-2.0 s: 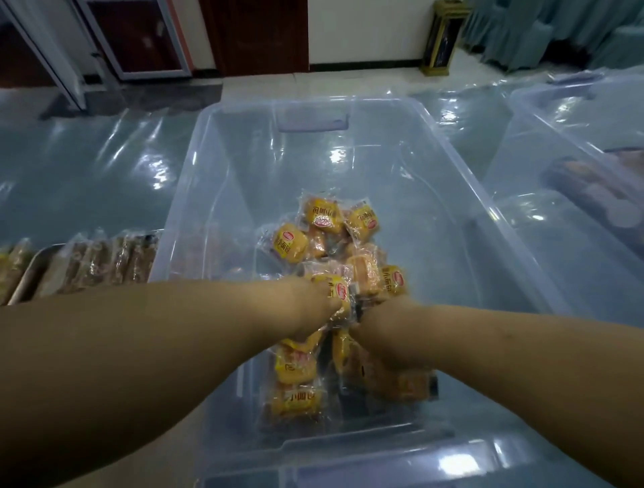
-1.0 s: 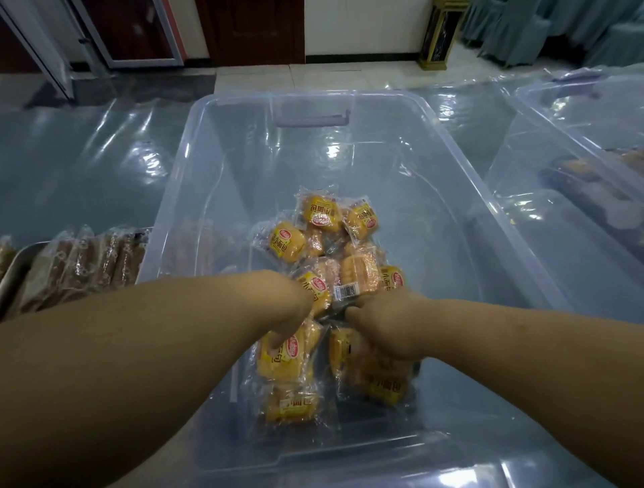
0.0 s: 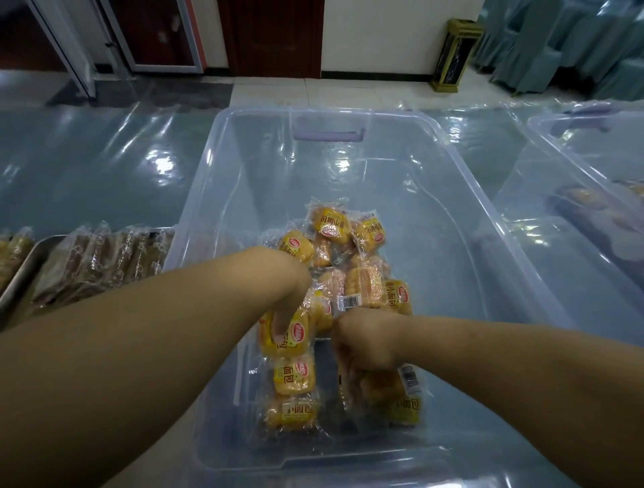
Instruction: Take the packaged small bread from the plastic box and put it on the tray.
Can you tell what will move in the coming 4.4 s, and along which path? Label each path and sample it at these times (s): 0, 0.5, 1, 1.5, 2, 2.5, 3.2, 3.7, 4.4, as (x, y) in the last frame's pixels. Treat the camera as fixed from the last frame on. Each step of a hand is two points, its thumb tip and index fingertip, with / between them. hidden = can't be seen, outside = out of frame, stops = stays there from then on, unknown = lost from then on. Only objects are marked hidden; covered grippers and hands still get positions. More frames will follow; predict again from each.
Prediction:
bunch of yellow wrapped small breads: (288, 326) (286, 247) (96, 155) hidden outside outside outside outside outside
bunch of yellow wrapped small breads: (382, 382) (379, 293) (320, 222) hidden outside outside outside outside outside
left hand: (278, 334)/(292, 291) (279, 265)/(269, 225) (154, 233)/(41, 107) unknown
right hand: (347, 355)/(340, 356) (373, 257)/(363, 259) (366, 158)/(373, 159) unknown

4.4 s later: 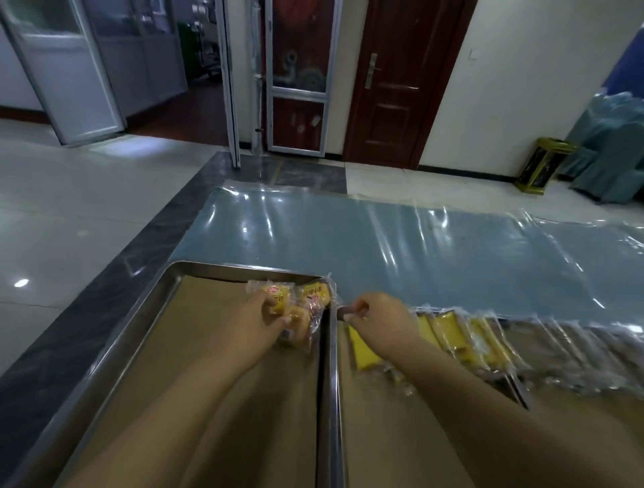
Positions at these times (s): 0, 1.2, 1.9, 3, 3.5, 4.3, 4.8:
left hand: (289, 316)/(281, 306) outside outside outside unknown
right hand: (345, 312)/(352, 313) outside outside outside outside outside outside

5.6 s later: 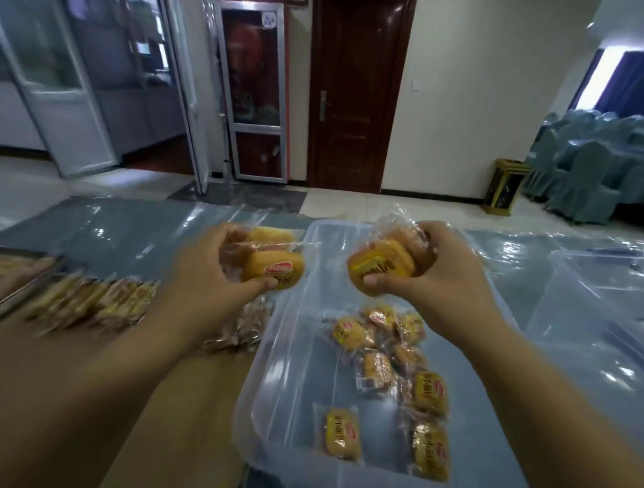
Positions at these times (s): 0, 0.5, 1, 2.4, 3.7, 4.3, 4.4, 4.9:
bunch of yellow wrapped small breads: (272, 259) outside outside outside outside outside stops
bunch of yellow wrapped small breads: (385, 258) (33, 384) outside outside outside outside stops
left hand: (278, 284)/(255, 233) outside outside outside outside outside outside outside
right hand: (360, 285)/(397, 231) outside/(95, 323) outside outside outside outside outside outside

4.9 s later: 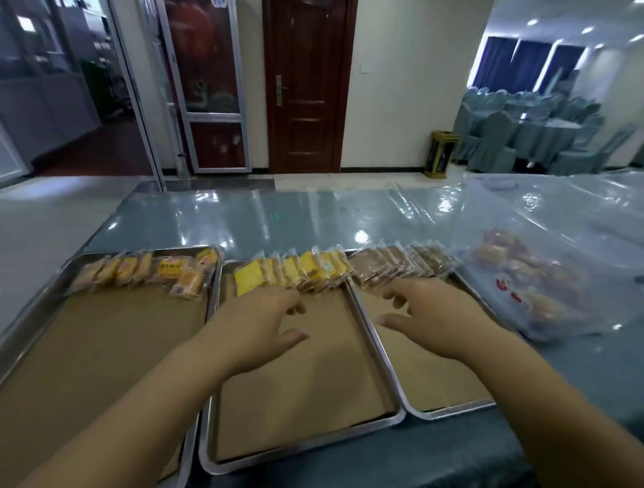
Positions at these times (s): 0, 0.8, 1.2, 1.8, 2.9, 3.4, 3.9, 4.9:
bunch of yellow wrapped small breads: hidden hidden (556, 297) (556, 297) (566, 304) (558, 312) (542, 273) (613, 171)
bunch of yellow wrapped small breads: hidden hidden (584, 296) (584, 296) (590, 297) (577, 295) (554, 291) (612, 181)
left hand: (314, 330)/(310, 305) (500, 229)/(489, 222) (575, 214)/(560, 209) (565, 260)/(556, 251) (549, 295)/(567, 297) (545, 302)/(557, 310) (534, 274)/(527, 265) (625, 181)/(595, 166)
right hand: (373, 313)/(378, 291) (547, 218)/(547, 212) (601, 223)/(594, 216) (585, 261)/(562, 255) (577, 276)/(559, 275) (574, 273)/(559, 273) (559, 270)/(539, 261) (627, 170)/(633, 171)

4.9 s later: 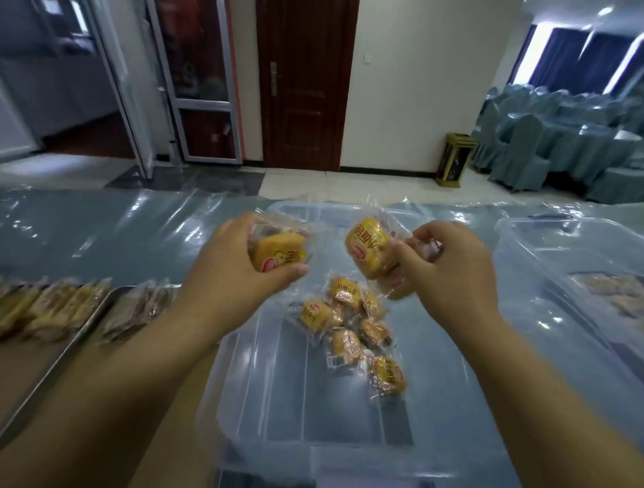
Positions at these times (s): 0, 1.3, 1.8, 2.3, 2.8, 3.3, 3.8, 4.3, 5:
bunch of yellow wrapped small breads: (279, 250) outside outside outside outside outside outside stops
bunch of yellow wrapped small breads: (377, 254) outside outside outside outside outside outside outside outside
left hand: (315, 271)/(287, 231) outside outside outside outside outside outside outside outside
right hand: (394, 239)/(408, 242) outside outside outside outside outside outside outside outside

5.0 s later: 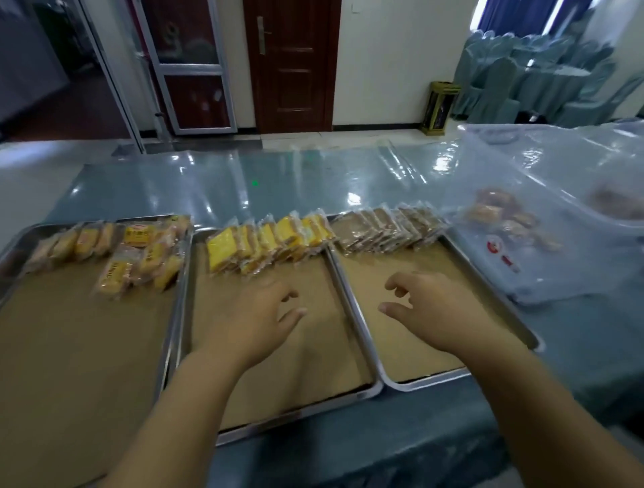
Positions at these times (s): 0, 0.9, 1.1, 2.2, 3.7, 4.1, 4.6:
bunch of yellow wrapped small breads: hidden hidden (572, 162) (505, 210) (512, 239) (512, 240) (534, 187)
bunch of yellow wrapped small breads: hidden (565, 225) (565, 225) (548, 246) (531, 240) (528, 243) (552, 194)
left hand: (307, 304)/(301, 288) (534, 176)/(522, 173) (579, 158)/(560, 158) (500, 205)/(497, 205) (517, 237)/(504, 225) (520, 236)/(503, 228) (543, 189)/(535, 171)
right hand: (375, 302)/(381, 282) (600, 170)/(593, 167) (604, 172)/(598, 169) (551, 229)/(534, 225) (539, 224)/(530, 211) (534, 230)/(531, 221) (551, 187)/(564, 175)

